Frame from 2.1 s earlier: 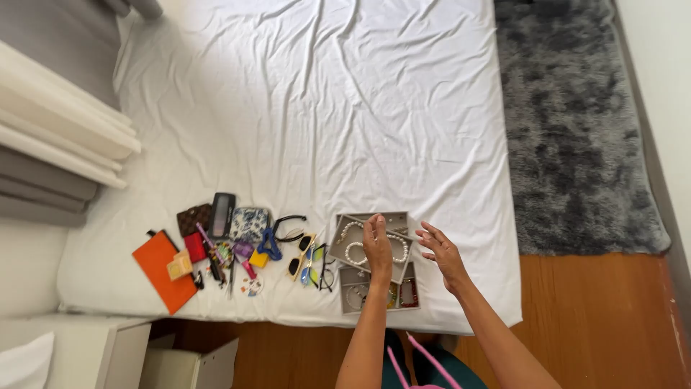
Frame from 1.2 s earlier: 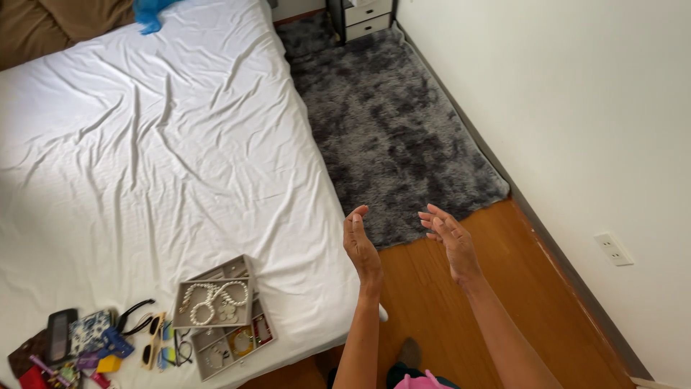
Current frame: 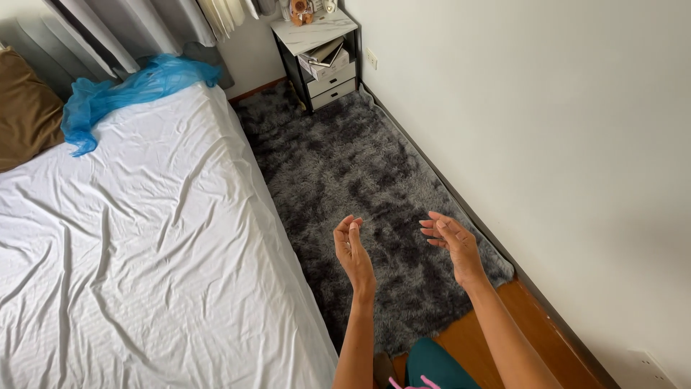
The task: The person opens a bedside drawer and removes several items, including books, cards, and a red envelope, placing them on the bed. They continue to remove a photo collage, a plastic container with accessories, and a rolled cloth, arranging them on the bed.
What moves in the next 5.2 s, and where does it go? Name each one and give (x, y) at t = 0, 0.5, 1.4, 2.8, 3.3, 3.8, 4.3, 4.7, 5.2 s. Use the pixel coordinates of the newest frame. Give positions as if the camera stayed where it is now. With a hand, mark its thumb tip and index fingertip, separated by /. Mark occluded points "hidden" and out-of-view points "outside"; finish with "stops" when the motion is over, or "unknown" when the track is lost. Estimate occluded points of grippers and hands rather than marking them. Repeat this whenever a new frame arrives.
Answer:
white-fronted nightstand drawer: (331, 80) (331, 80) (331, 80) (331, 80) (331, 80) (333, 72) (334, 59) (335, 57) (332, 44)
left hand: (350, 226)/(354, 218) (340, 77)/(348, 78) outside (324, 19)/(329, 27) (328, 68)/(332, 70) (330, 70)/(332, 71) (334, 70)/(331, 69) (339, 80)/(336, 79) (331, 74)/(329, 77)
right hand: (439, 223)/(430, 212) (414, 60)/(405, 62) outside (342, 13)/(341, 17) (336, 65)/(336, 66) (337, 73)/(335, 75) (343, 79)/(341, 81) (346, 83)/(344, 85) (344, 76)/(342, 75)

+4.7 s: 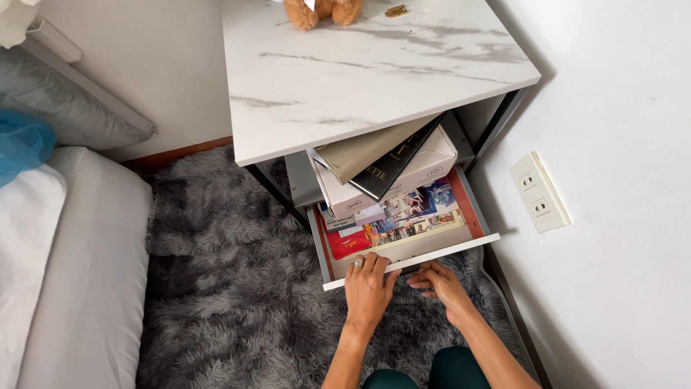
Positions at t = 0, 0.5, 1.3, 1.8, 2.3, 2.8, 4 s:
stack of beige planner, black book and white box: (381, 163) (381, 163) (380, 155) (390, 175) (396, 182) (396, 288) hidden
left hand: (397, 269)/(388, 264) (374, 243)/(364, 241) (332, 176)/(316, 176) (309, 212)/(301, 222) (338, 208)/(304, 198) unknown
right hand: (423, 269)/(414, 273) (422, 261)/(414, 255) (426, 169)/(449, 147) (476, 186)/(466, 200) (456, 178)/(459, 180) outside/(529, 316) unknown

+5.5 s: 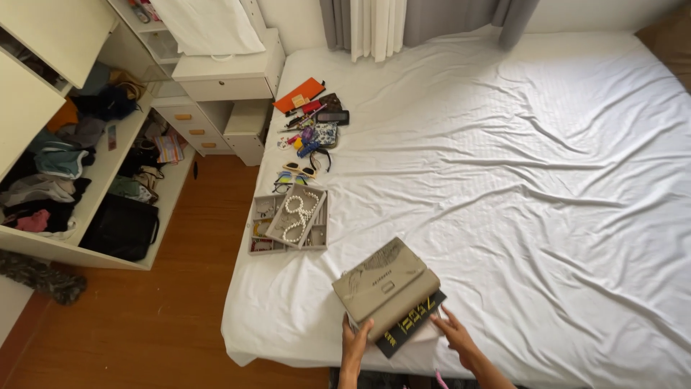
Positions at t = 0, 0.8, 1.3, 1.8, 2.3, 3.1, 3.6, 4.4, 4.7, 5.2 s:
left hand: (370, 318)/(351, 308) outside unknown
right hand: (433, 316)/(441, 306) outside unknown

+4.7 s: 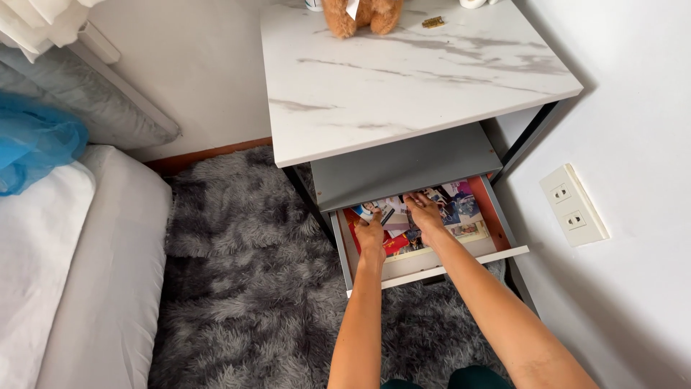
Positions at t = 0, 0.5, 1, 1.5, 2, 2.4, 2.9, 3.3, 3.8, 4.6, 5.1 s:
bunch of cards with blue ID card and photo: (389, 214) (400, 226) (407, 235) (441, 234) hidden hidden hidden hidden hidden hidden hidden
left hand: (378, 214)/(372, 217) (392, 230)/(380, 231) (367, 230)/(364, 238) (340, 216)/(348, 211) unknown
right hand: (405, 195)/(408, 194) (410, 206)/(430, 203) (423, 227)/(439, 218) (508, 185)/(525, 141) unknown

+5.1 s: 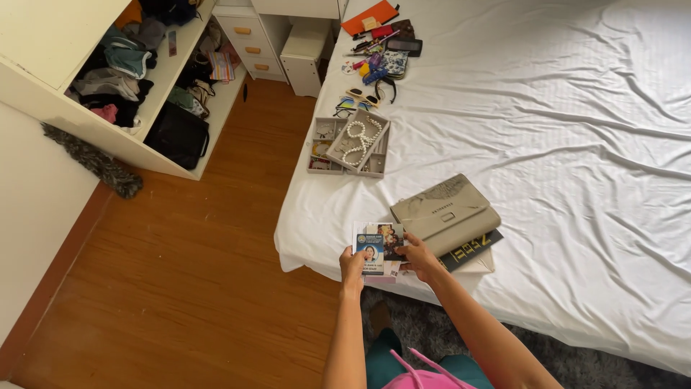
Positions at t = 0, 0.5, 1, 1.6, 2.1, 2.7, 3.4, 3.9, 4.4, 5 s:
bunch of cards with blue ID card and photo: (377, 251) (354, 226) (352, 215) (355, 218) (355, 218) hidden hidden hidden hidden hidden
left hand: (367, 256)/(362, 247) (339, 222)/(326, 217) (344, 206)/(334, 202) (391, 162)/(373, 149) (643, 227)/(613, 182) outside unknown
right hand: (395, 251)/(396, 235) (358, 217)/(373, 203) (371, 205)/(375, 193) (475, 176)/(471, 154) outside outside unknown

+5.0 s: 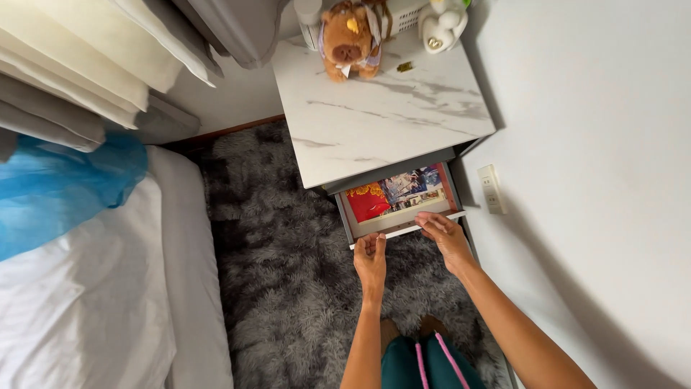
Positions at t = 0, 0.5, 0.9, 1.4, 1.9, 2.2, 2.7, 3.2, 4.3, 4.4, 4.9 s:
red envelopes with gold pattern: (368, 201) (368, 201) (367, 197) (371, 196) (374, 196) (374, 197) (364, 201) (370, 199) (370, 206) (371, 207) (359, 226)
left hand: (380, 235)/(379, 240) (383, 218)/(359, 213) (380, 214)/(353, 210) (380, 210)/(355, 208) (380, 205)/(362, 204) (383, 205)/(360, 207) (377, 210)/(350, 210) (377, 208)/(350, 210) (368, 222)/(353, 207) (368, 224)/(354, 208) (352, 246)/(341, 227)
right hand: (422, 220)/(419, 215) (387, 208)/(390, 203) (402, 195)/(408, 195) (413, 193)/(417, 199) (414, 192)/(419, 194) (403, 196)/(410, 190) (403, 195)/(411, 194) (412, 190)/(415, 194) (407, 191)/(412, 194) (404, 189)/(408, 191) (410, 205)/(412, 207)

